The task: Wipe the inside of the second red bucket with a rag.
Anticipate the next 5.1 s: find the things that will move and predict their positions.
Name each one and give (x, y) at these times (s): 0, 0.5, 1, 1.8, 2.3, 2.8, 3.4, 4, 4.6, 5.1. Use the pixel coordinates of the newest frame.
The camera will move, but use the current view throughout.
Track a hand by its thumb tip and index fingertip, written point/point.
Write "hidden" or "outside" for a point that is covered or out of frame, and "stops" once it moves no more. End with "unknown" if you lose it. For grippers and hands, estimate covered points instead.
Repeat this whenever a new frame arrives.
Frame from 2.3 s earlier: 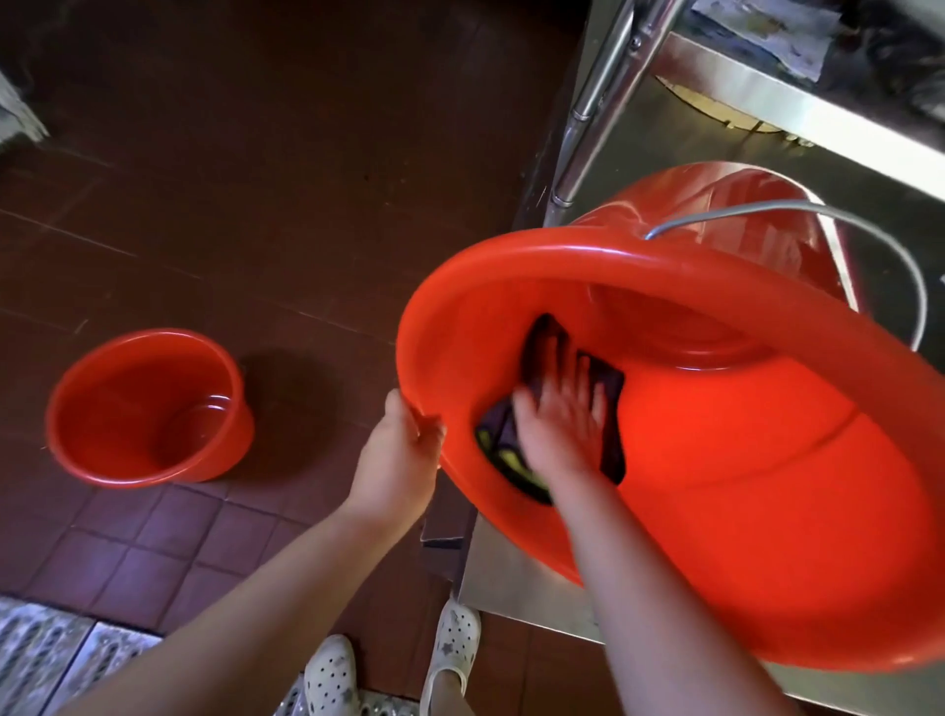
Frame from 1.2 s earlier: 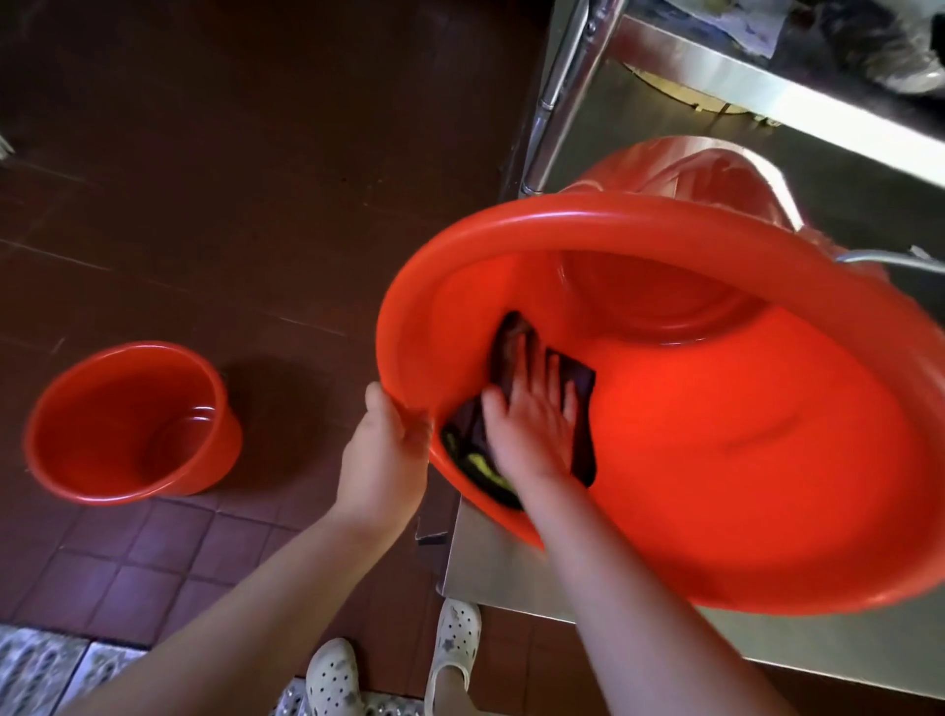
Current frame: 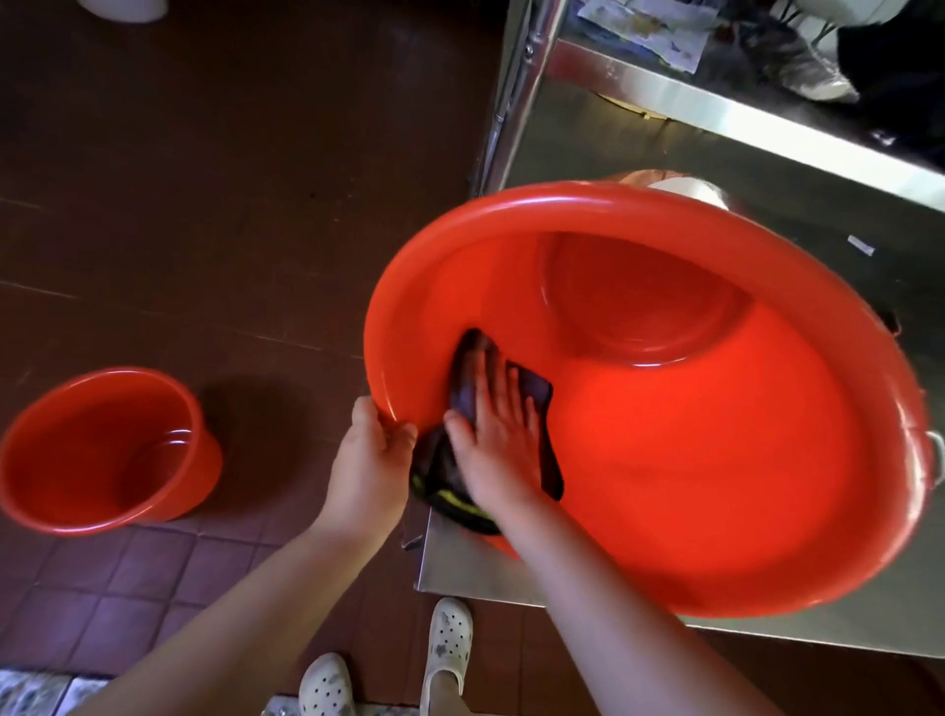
large red bucket with wire handle: (647, 391) (655, 386) (661, 392) (644, 397) (673, 422) (746, 434) (726, 365) (790, 244) (769, 250) (743, 247)
dark gray and yellow rag: (484, 433) (554, 381) (496, 420) (563, 399) (510, 455) (570, 431) (629, 422) (596, 275) (590, 309) (604, 325)
left hand: (405, 424)/(394, 423) (400, 386)/(379, 370) (430, 407)/(417, 404) (419, 415)/(388, 411) (430, 404)/(401, 409) (473, 333)/(443, 335) (492, 201)/(462, 209) (548, 183)/(557, 153) (531, 190)/(538, 157) (496, 178)/(507, 144)
right hand: (448, 411)/(481, 351) (525, 359)/(538, 313) (470, 386)/(502, 331) (533, 370)/(553, 345) (478, 440)/(502, 379) (529, 397)/(546, 363) (619, 375)/(599, 338) (566, 280)/(564, 231) (557, 338)/(544, 314) (574, 372)/(566, 334)

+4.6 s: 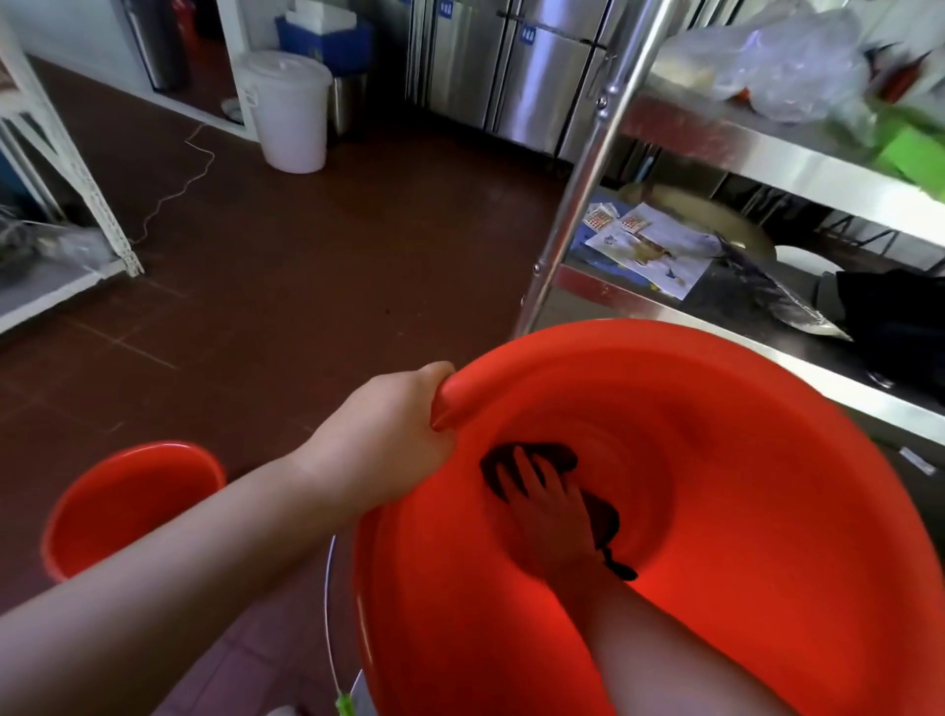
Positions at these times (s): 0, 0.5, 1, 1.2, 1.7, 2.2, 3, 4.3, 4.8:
large red bucket with wire handle: (642, 524) (613, 518) (602, 536) (594, 525) (578, 522) (583, 542) (519, 508) (536, 488) (546, 489)
dark gray and yellow rag: (554, 499) (568, 516) (632, 481) (604, 469) (542, 502) (605, 467) (511, 510) (564, 518) (585, 504)
left hand: (448, 429)/(460, 403) (428, 411)/(444, 384) (429, 412)/(453, 374) (430, 414)/(454, 372) (405, 416)/(416, 385) (418, 441)/(408, 430) (408, 362)/(399, 336) (379, 379)/(377, 378) (371, 391)/(381, 394)
right hand: (514, 523)/(513, 492) (530, 560)/(531, 516) (599, 510)/(599, 432) (562, 474)/(571, 413) (492, 547)/(493, 511) (566, 482)/(588, 415) (462, 570)/(450, 517) (532, 509)/(581, 484) (548, 498)/(599, 463)

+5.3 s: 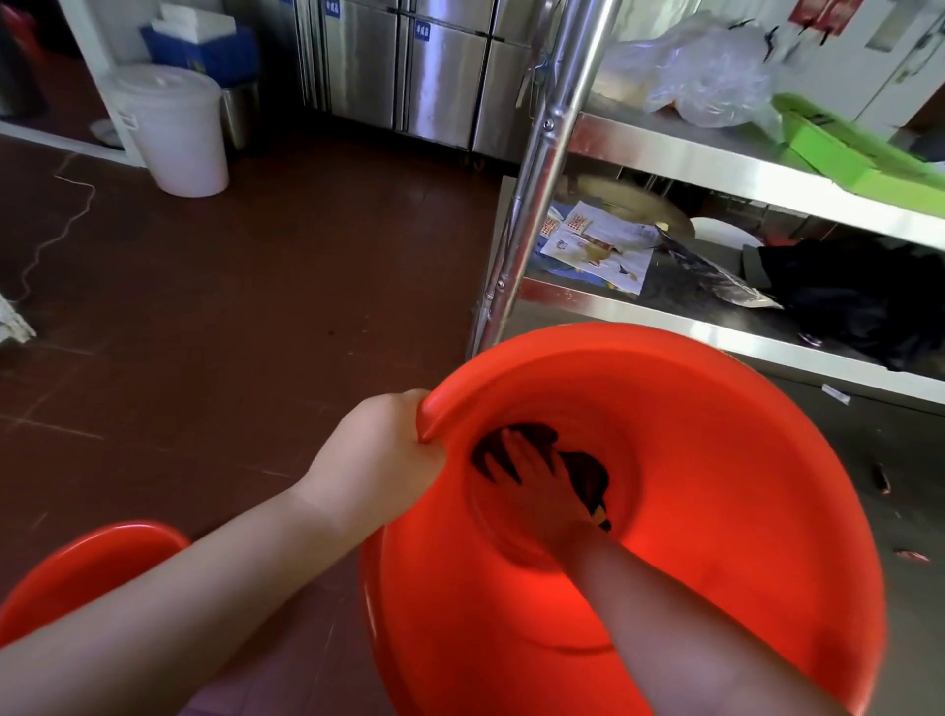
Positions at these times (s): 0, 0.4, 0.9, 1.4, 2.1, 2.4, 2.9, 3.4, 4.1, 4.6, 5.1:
large red bucket with wire handle: (620, 524) (616, 531) (629, 554) (634, 546) (641, 568) (640, 571) (613, 551) (630, 586) (618, 559) (632, 557) (598, 513)
dark gray and yellow rag: (542, 472) (530, 468) (576, 352) (656, 366) (699, 390) (685, 376) (751, 443) (668, 395) (748, 434) (684, 369) (741, 454)
left hand: (430, 440)/(450, 424) (437, 425)/(453, 410) (497, 412)/(491, 421) (474, 429)/(483, 425) (577, 421)/(561, 362) (563, 401)/(544, 410) (502, 412)/(479, 423) (578, 402)/(572, 390) (522, 423)/(492, 394) (583, 390)/(569, 388) (505, 363)/(490, 376)
right hand: (502, 501)/(491, 477) (512, 492)/(475, 455) (533, 399)/(538, 297) (603, 399)/(623, 320) (648, 412)/(670, 337) (650, 396)/(665, 331) (730, 440)/(798, 393) (639, 411)/(652, 337) (728, 409)/(773, 358) (644, 390)/(674, 322) (741, 431)/(806, 404)

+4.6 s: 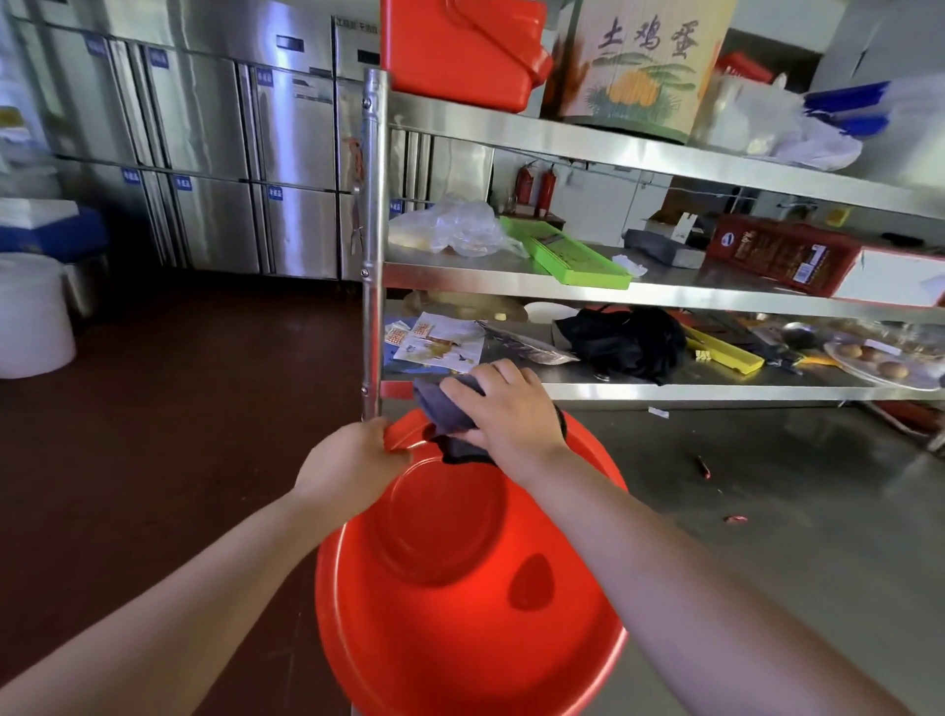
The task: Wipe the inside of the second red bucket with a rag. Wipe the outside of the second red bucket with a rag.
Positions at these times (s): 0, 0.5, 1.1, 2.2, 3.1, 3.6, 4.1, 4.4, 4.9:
large red bucket with wire handle: (470, 561) (442, 537) (466, 558) (458, 565) (522, 609) outside (517, 711) (485, 684) (480, 682)
dark gray and yellow rag: (472, 416) (545, 467) (500, 425) (605, 531) (753, 563) (738, 649) (589, 624) (545, 610) (481, 558)
left hand: (408, 449)/(400, 451) (347, 445)/(340, 458) (382, 457)/(351, 474) (350, 461)/(338, 479) (637, 687)/(593, 652) (528, 573)/(516, 554) (439, 498)/(437, 517) (435, 475)/(440, 487) (434, 474)/(441, 488)
right hand: (454, 438)/(456, 388) (539, 450)/(571, 420) (482, 432)/(478, 387) (591, 506)/(603, 485) (758, 535)/(790, 500) (709, 622)/(751, 583) (569, 631)/(557, 566) (507, 644)/(500, 559) (442, 570)/(443, 523)

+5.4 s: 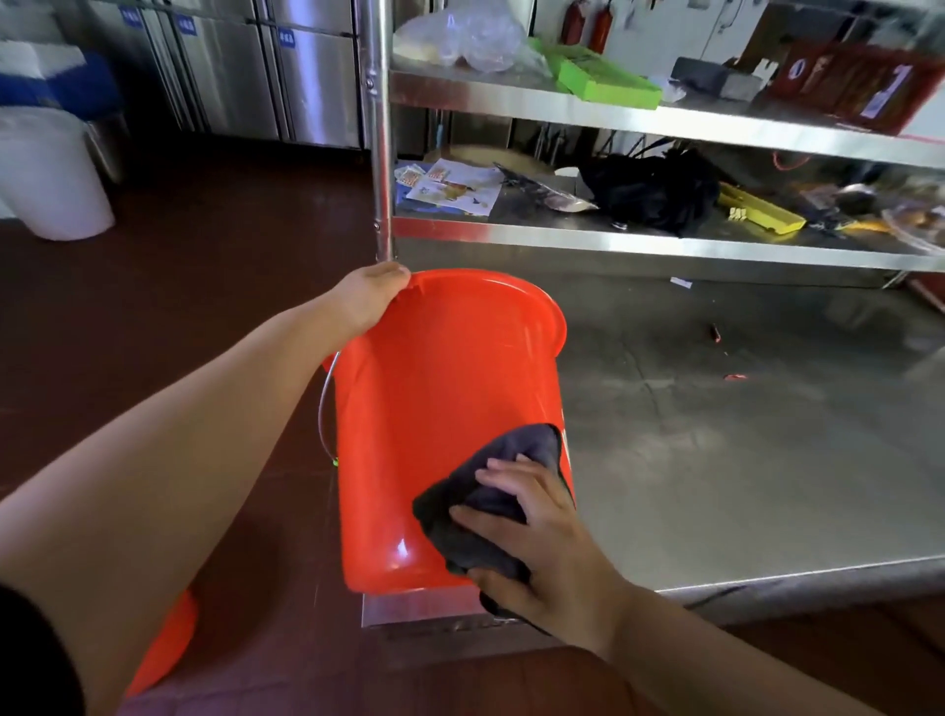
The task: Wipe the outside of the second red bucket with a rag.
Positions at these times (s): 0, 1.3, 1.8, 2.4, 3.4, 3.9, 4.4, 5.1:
large red bucket with wire handle: (447, 431) (418, 433) (467, 450) (448, 449) (446, 453) (417, 449) (430, 454) (399, 452)
dark gray and yellow rag: (492, 502) (453, 479) (451, 340) (490, 466) (455, 362) (466, 505) (433, 337) (435, 511)
left hand: (408, 273)/(416, 283) (375, 273)/(380, 297) (373, 306)/(378, 328) (375, 286)/(395, 290) (399, 283)/(406, 291) (357, 284)/(368, 305) (356, 283)/(363, 311) (379, 288)/(372, 297)
right hand: (469, 557)/(453, 504) (427, 523)/(420, 479) (418, 347)/(417, 317) (469, 509)/(456, 467) (428, 377)/(423, 346) (453, 554)/(439, 505) (409, 337)/(404, 311) (421, 566)/(406, 525)

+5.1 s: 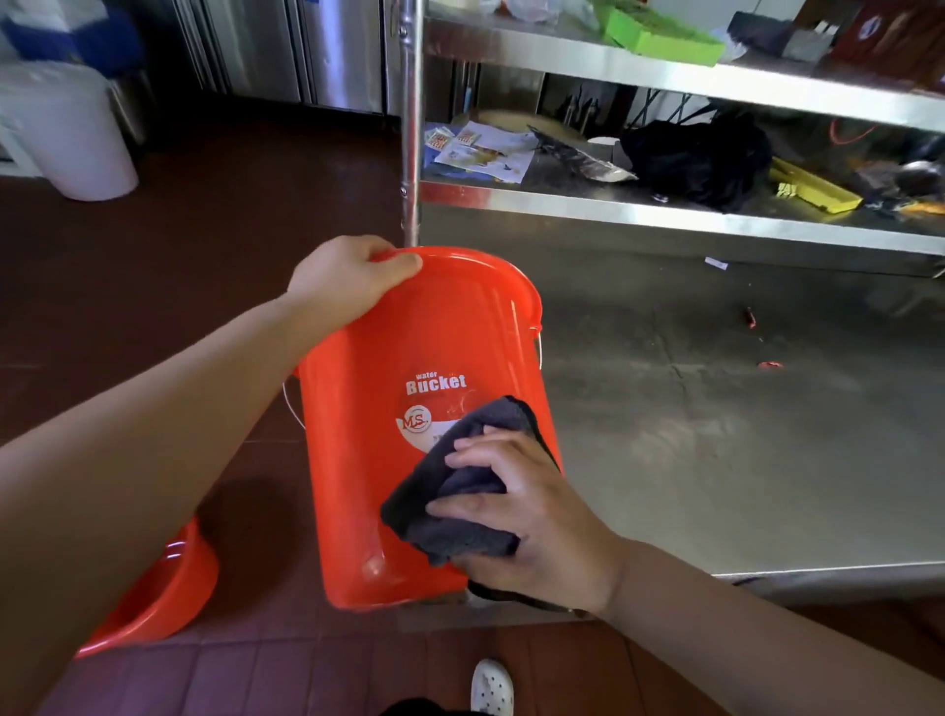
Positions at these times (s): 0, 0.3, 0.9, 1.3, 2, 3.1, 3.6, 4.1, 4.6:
large red bucket with wire handle: (425, 425) (453, 443) (478, 433) (482, 432) (471, 431) (442, 435) (458, 446) (452, 446) (445, 449)
dark gray and yellow rag: (465, 487) (461, 378) (520, 458) (526, 453) (521, 428) (470, 406) (503, 422) (484, 335) (492, 449)
left hand: (411, 252)/(402, 263) (452, 238)/(424, 279) (421, 259)/(420, 286) (470, 243)/(464, 257) (435, 250)/(437, 262) (354, 282)/(347, 305) (373, 281)/(369, 299) (369, 276)/(365, 298) (449, 270)/(435, 277)
right hand: (449, 542)/(435, 500) (436, 411)/(428, 377) (501, 509)/(494, 466) (508, 502)/(500, 464) (503, 464)/(493, 427) (449, 452)/(439, 415) (487, 461)/(476, 426) (458, 359)/(453, 323) (471, 490)/(462, 450)

